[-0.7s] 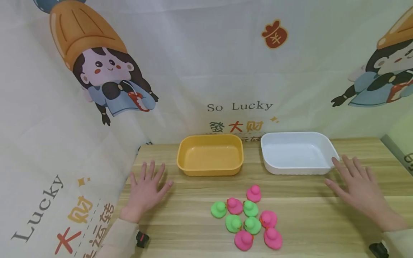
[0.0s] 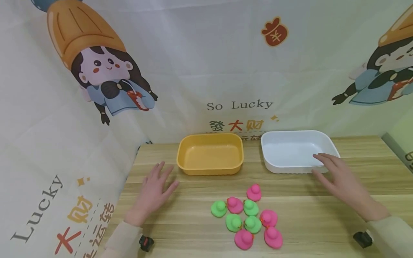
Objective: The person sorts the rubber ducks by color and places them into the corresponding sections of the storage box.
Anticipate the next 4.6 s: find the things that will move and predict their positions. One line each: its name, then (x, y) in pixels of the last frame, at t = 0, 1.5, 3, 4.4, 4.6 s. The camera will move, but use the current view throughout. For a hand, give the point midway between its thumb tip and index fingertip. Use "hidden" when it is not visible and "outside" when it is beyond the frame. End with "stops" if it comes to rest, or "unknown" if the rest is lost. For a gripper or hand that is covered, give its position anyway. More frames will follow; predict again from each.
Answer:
green rubber duck: (219, 209) (219, 208) (203, 179) (196, 157) (195, 156)
left hand: (173, 171) (218, 201) (200, 172) (193, 152) (192, 152)
right hand: (300, 161) (241, 153) (233, 149) stops

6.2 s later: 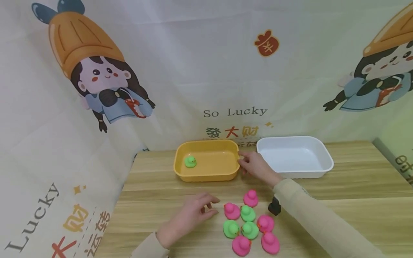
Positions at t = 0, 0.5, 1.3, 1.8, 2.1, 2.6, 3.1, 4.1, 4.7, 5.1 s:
green rubber duck: (231, 229) (232, 229) (232, 229) (219, 205) (213, 184) (209, 160) stops
left hand: (213, 202) (228, 222) (228, 221) (215, 199) (209, 180) (206, 157) (209, 157) (208, 156) (215, 171) (225, 193)

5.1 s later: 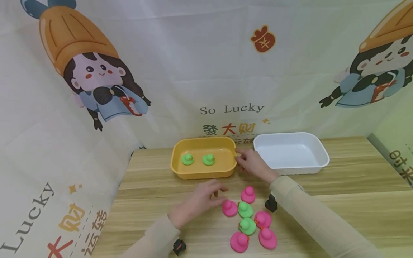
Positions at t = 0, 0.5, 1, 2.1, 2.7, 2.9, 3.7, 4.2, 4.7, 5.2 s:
green rubber duck: (247, 226) (247, 226) (249, 226) (210, 174) (197, 160) (197, 164) (197, 159) stops
left hand: (222, 190) (238, 214) (241, 218) (204, 171) (193, 158) (192, 160) (192, 154) (192, 153) (200, 164) (212, 175)

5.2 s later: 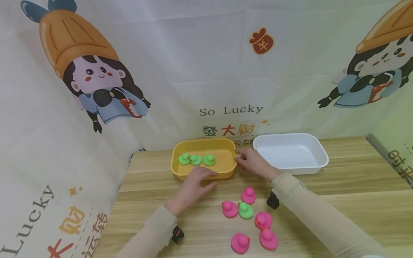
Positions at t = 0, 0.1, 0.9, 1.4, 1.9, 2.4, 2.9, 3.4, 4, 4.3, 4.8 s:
green rubber duck: (246, 210) (246, 210) (246, 210) (246, 210) (246, 211) (246, 211) (237, 195) (217, 174) (203, 164) (200, 167) (200, 166)
left hand: (212, 176) (215, 180) (232, 196) (238, 201) (238, 201) (238, 202) (229, 189) (210, 169) (197, 161) (195, 163) (194, 163)

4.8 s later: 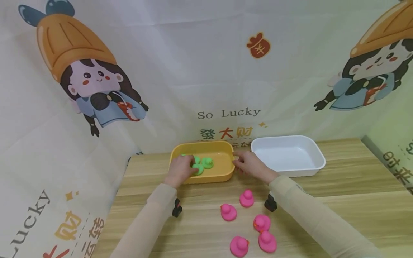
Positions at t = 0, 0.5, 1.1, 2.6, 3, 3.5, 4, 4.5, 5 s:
left hand: (192, 165) (192, 164) (185, 162) (219, 169) (230, 161) (233, 158) (239, 155) (243, 157) (243, 158)
right hand: (226, 156) (226, 155) (225, 156) (238, 163) (246, 172) (255, 182) (259, 199) (261, 204) (260, 207)

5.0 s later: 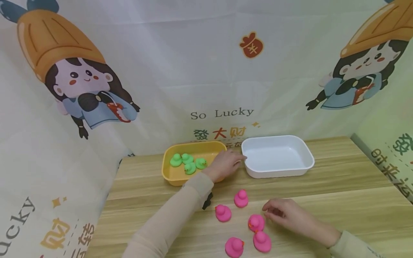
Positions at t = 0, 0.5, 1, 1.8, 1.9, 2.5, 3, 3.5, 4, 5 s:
pink rubber duck: (262, 242) (262, 245) (262, 245) (268, 235) (270, 233) (276, 207) (275, 192) (269, 174) (263, 161) (252, 154)
right hand: (254, 207) (251, 226) (250, 235) (256, 226) (259, 223) (266, 200) (264, 186) (259, 169) (253, 156) (243, 150)

